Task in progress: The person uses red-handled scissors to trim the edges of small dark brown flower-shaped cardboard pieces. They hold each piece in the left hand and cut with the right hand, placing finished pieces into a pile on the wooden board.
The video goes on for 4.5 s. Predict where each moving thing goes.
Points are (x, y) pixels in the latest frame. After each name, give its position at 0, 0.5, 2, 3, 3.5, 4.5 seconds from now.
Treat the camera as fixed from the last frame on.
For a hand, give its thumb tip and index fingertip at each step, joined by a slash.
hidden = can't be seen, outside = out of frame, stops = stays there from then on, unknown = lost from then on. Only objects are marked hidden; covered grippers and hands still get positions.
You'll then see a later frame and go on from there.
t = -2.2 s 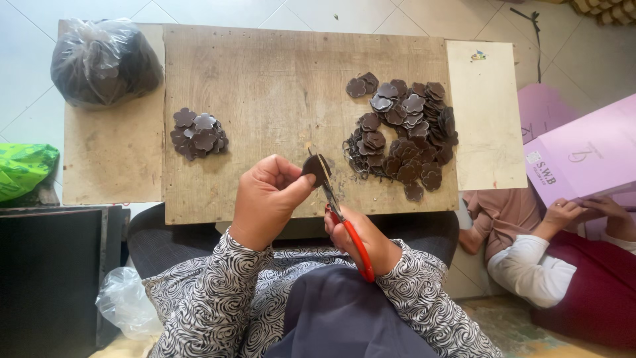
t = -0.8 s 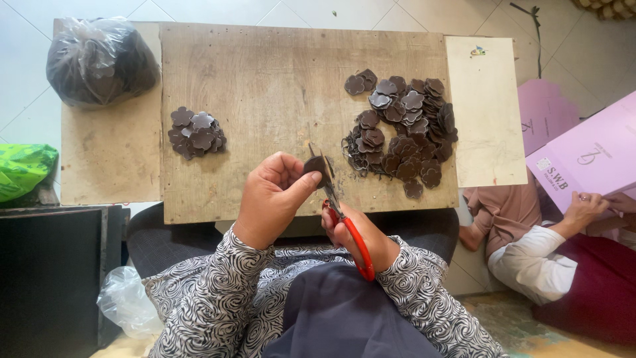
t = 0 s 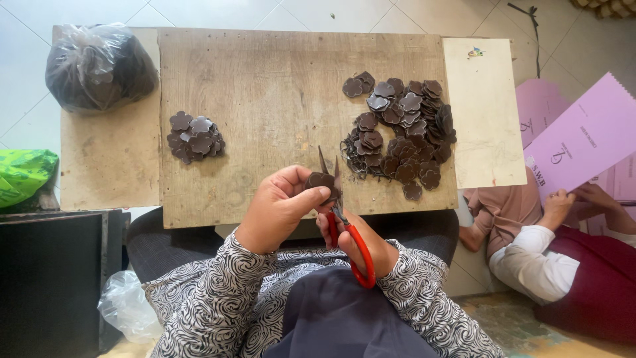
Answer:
left hand: (323, 190)/(324, 186) (323, 193)/(322, 189) (322, 188)/(317, 185) (316, 181)/(317, 179) (312, 180)/(314, 179) (308, 179)/(312, 177)
right hand: (347, 239)/(312, 210) (346, 235)/(328, 238) (339, 228)/(322, 226) (336, 225)/(320, 227) (335, 226)/(326, 232) (336, 227)/(330, 237)

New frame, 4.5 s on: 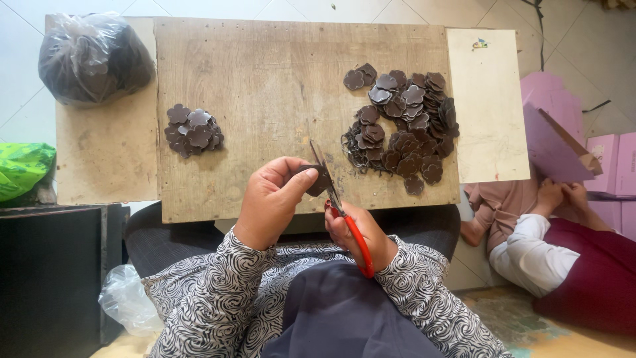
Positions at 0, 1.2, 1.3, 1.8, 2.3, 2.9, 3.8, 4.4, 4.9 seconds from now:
dark brown flower-shaped piece: (312, 179) (303, 173) (304, 173) (303, 172) (302, 171) (307, 175) (310, 173) (315, 167) (312, 168)
left hand: (310, 172)/(315, 170) (308, 170)/(308, 165) (309, 173)/(307, 164) (309, 174)/(304, 163) (307, 173)/(303, 164) (310, 182)/(303, 162) (313, 179)/(303, 160) (320, 175)/(324, 176) (316, 176)/(321, 175)
right hand: (338, 219)/(333, 230) (335, 220)/(335, 232) (335, 220)/(335, 232) (335, 220)/(336, 233) (333, 221)/(334, 233) (337, 230)/(325, 232) (337, 224)/(326, 228) (339, 217)/(321, 219) (337, 224)/(316, 215)

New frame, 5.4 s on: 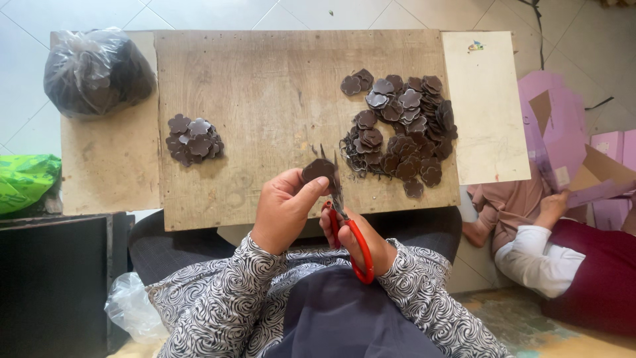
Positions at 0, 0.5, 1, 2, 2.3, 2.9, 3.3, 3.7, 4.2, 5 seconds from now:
dark brown flower-shaped piece: (318, 174) (318, 174) (317, 175) (314, 176) (315, 176) (317, 182) (316, 181) (314, 182) (314, 184) (316, 189)
left hand: (322, 181)/(327, 181) (322, 181)/(327, 181) (318, 181)/(325, 180) (313, 183)/(320, 183) (315, 183)/(321, 182) (318, 189)/(317, 195) (316, 189)/(319, 190) (313, 188)/(316, 189) (313, 190)/(312, 196) (318, 193)/(317, 189)
right hand: (345, 230)/(320, 218) (345, 228)/(323, 224) (346, 228)/(333, 235) (343, 231)/(337, 240) (343, 229)/(334, 238) (344, 236)/(332, 239) (343, 234)/(334, 239) (340, 235)/(331, 240) (340, 235)/(330, 242) (344, 239)/(324, 237)

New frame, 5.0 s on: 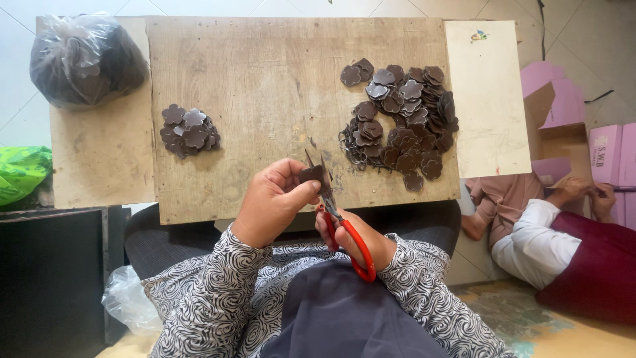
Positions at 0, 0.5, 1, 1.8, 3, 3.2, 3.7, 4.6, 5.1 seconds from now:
right hand: (342, 230)/(322, 229) (342, 231)/(320, 230) (344, 232)/(326, 232) (346, 231)/(324, 229) (355, 231)/(317, 230) (353, 231)/(314, 230) (345, 229)/(314, 214) (341, 232)/(331, 233) (350, 239)/(322, 235)

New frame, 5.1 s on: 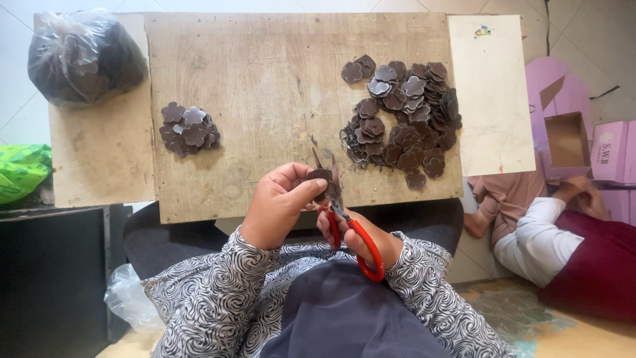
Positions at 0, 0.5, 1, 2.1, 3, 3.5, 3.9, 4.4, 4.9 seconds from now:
dark brown flower-shaped piece: (318, 183) (325, 181) (335, 178) (339, 175) (330, 176) (323, 177) (320, 176) (318, 174) (313, 170)
left hand: (319, 182)/(320, 180) (322, 179)/(324, 177) (333, 177)/(332, 176) (335, 174)/(335, 173) (328, 172)/(329, 170) (321, 173)/(323, 171) (319, 172)/(321, 170) (317, 170)/(318, 170) (316, 166)/(318, 163)
right hand: (353, 236)/(324, 231) (345, 221)/(324, 223) (346, 215)/(333, 220) (348, 211)/(332, 217) (348, 214)/(338, 224) (346, 218)/(336, 227) stops

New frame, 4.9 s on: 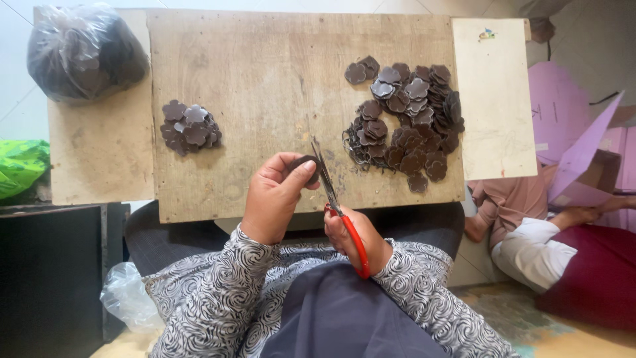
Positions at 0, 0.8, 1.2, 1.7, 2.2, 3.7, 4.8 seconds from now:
dark brown flower-shaped piece: (305, 169) (307, 171) (305, 168) (314, 165) stops
left hand: (308, 165)/(310, 162) (316, 172)/(311, 163) (313, 171)/(307, 156) (317, 170)/(319, 170) (319, 170)/(322, 173) (315, 169)/(319, 170) (313, 174)/(317, 177)

